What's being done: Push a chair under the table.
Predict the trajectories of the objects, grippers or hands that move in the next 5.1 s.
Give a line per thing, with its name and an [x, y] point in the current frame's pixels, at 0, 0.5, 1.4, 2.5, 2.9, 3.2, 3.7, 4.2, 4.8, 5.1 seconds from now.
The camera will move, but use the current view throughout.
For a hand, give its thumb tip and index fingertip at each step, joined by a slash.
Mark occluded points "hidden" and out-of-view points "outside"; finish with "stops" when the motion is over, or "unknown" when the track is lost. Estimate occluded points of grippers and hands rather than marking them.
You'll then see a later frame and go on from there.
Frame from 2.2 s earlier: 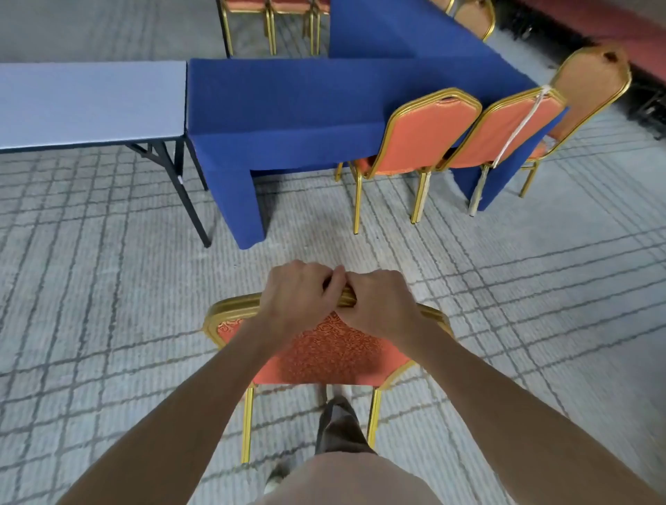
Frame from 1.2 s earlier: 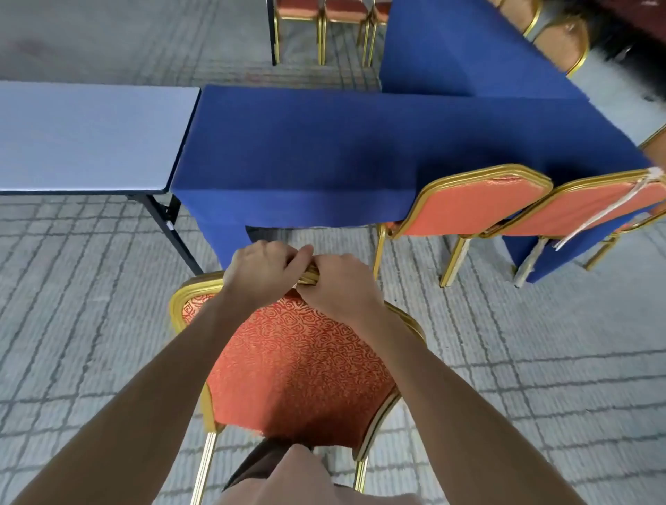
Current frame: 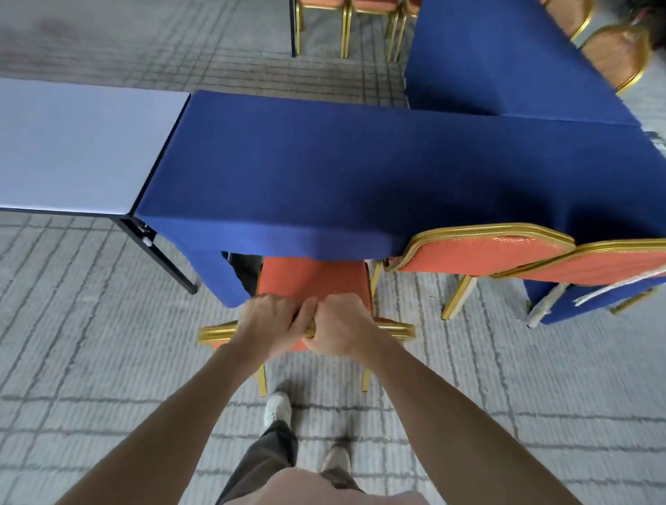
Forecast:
orange banquet chair with gold frame: [310, 318] [322, 293] [318, 253] [316, 257] [318, 260] [322, 250] stops
left hand: [303, 306]/[303, 311] [333, 251]/[321, 275] [319, 163]/[295, 184] [313, 178]/[294, 200] [315, 192]/[297, 214] [313, 201]/[300, 223] [306, 193]/[294, 213] [305, 194]/[296, 216] [280, 164]/[274, 182] [151, 158]/[148, 180]
right hand: [303, 324]/[313, 314] [336, 271]/[348, 273] [320, 186]/[331, 192] [310, 203]/[325, 205] [315, 211]/[326, 218] [310, 220]/[323, 223] [306, 212]/[316, 217] [310, 217]/[317, 217] [268, 166]/[281, 179] [142, 176]/[154, 176]

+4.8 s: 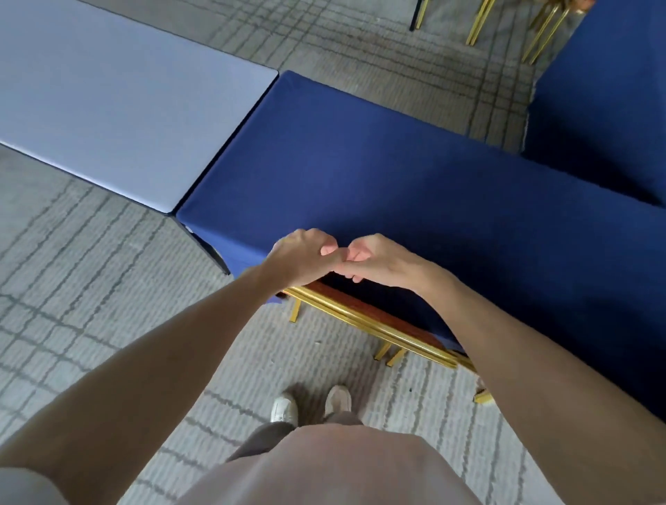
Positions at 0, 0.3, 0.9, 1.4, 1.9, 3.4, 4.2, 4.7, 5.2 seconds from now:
left hand: [346, 248]/[332, 265] [178, 224]/[173, 239] outside unknown
right hand: [328, 259]/[341, 270] [159, 249]/[179, 240] outside unknown

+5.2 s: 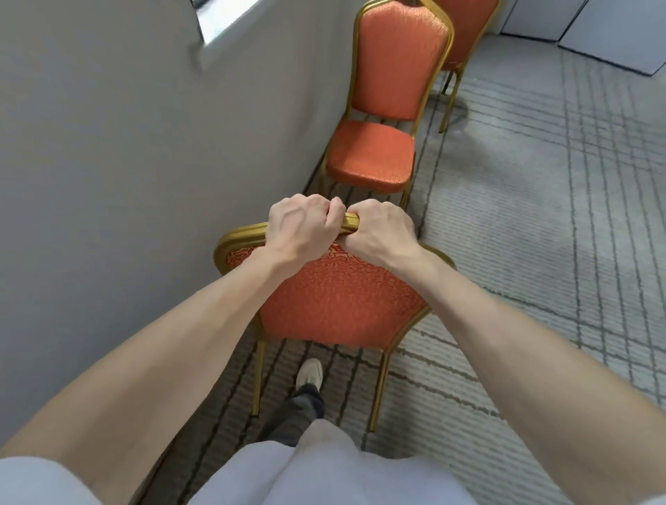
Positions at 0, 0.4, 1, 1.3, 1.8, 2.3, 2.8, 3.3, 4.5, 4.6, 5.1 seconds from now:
orange banquet chair with gold frame: [333, 294] [375, 261] [505, 340] [562, 443] outside outside outside outside outside hidden hidden
left hand: [334, 195]/[319, 229] [438, 133]/[409, 161] outside outside outside outside unknown
right hand: [339, 233]/[350, 237] [425, 171]/[440, 180] outside outside outside outside outside unknown

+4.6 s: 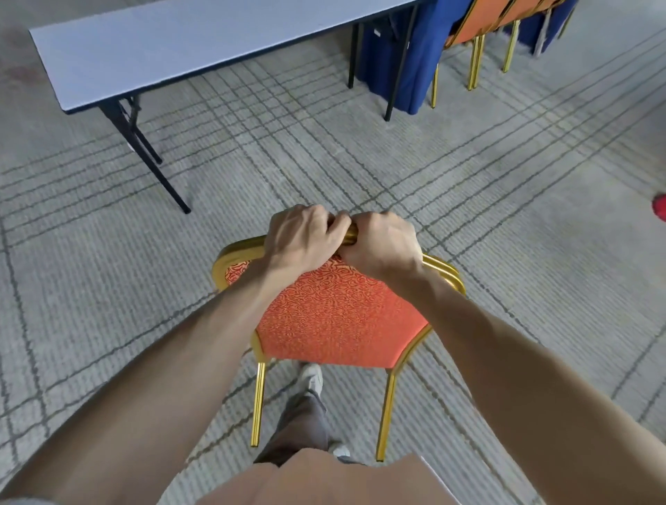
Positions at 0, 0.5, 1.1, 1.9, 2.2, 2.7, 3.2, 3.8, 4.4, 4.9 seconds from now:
orange banquet chair with gold frame: [333, 314] [352, 170] [376, 127] [395, 50] [398, 23] outside outside outside outside outside
left hand: [343, 207]/[324, 236] [373, 68]/[356, 92] [385, 80]/[370, 99] outside outside outside outside outside outside outside
right hand: [342, 240]/[351, 239] [366, 95]/[371, 94] [384, 98]/[388, 101] [402, 5]/[408, 7] outside outside outside outside outside outside

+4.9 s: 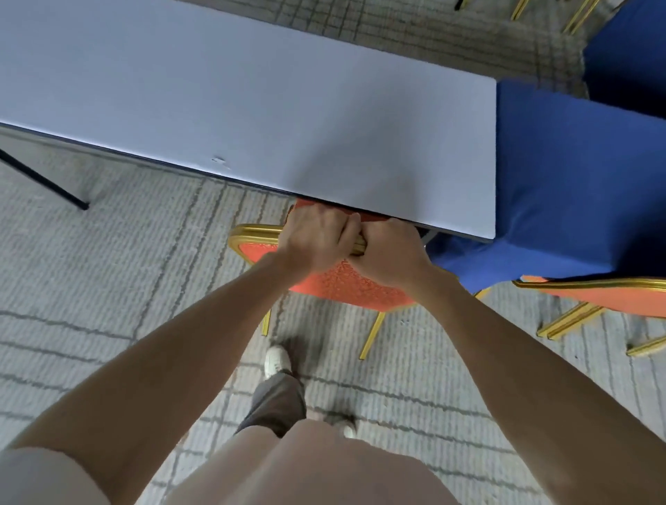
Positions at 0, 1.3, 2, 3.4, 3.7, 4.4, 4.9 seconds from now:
orange banquet chair with gold frame: [338, 276] [341, 210] [347, 203] hidden hidden hidden hidden
left hand: [355, 216]/[337, 232] [348, 175]/[331, 195] [353, 179]/[343, 193] outside unknown
right hand: [345, 242]/[357, 246] [342, 194]/[356, 203] [347, 205]/[358, 204] outside outside unknown

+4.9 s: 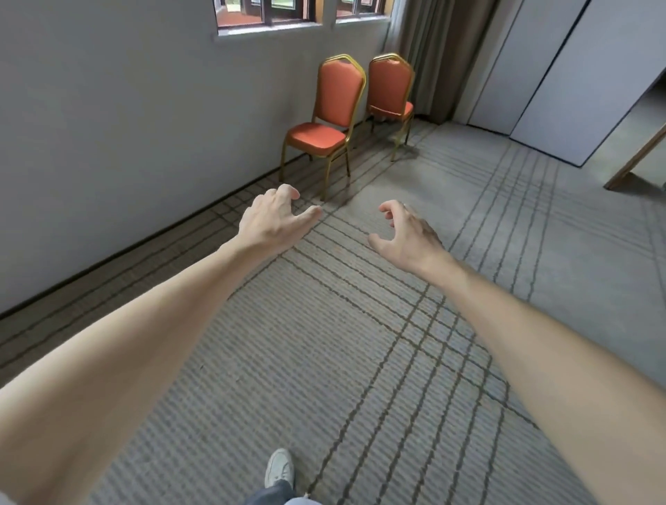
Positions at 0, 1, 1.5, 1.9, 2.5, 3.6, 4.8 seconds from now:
orange banquet chair with gold frame: [333, 109] [333, 109] [333, 109] [333, 109] [333, 109] [335, 111] [313, 107]
left hand: [319, 207]/[299, 199] [369, 70]/[358, 72] [370, 36]/[361, 42] [379, 36]/[370, 44] [363, 39]/[361, 45] [348, 56]/[348, 61] [317, 39]/[323, 45]
right hand: [370, 235]/[381, 209] [394, 83]/[399, 75] [388, 49]/[393, 42] [398, 44]/[401, 38] [379, 40]/[376, 35] [347, 57]/[342, 57] [320, 45]/[317, 42]

